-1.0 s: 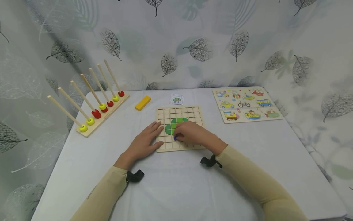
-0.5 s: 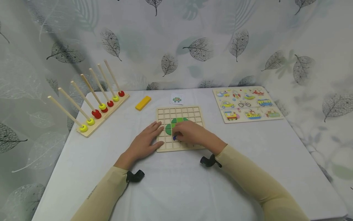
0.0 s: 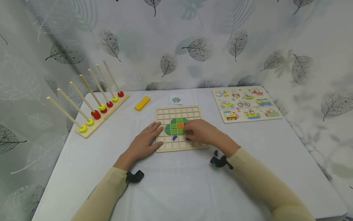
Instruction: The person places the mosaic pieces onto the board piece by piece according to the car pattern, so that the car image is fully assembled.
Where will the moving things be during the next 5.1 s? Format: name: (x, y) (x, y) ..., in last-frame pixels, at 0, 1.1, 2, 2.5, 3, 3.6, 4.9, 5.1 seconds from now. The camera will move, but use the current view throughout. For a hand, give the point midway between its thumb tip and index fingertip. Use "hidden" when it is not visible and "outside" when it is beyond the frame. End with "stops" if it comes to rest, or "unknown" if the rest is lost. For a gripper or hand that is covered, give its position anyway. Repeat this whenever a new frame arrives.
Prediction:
blue semicircle mosaic piece: (216, 153) (216, 153) (216, 153) hidden hidden (216, 149) (203, 139) (199, 138)
right hand: (186, 137) (210, 142) (218, 152) (217, 154) (219, 152) (218, 152) (204, 142) (199, 142)

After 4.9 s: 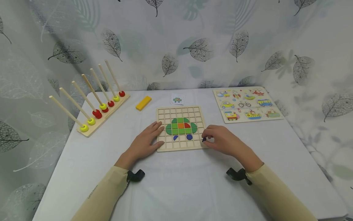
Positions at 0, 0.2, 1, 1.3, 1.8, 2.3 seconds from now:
blue semicircle mosaic piece: (204, 139) (200, 138) (186, 137) (183, 138) (179, 138) (177, 138)
right hand: (205, 142) (200, 141) (186, 139) (183, 141) (179, 141) (177, 140)

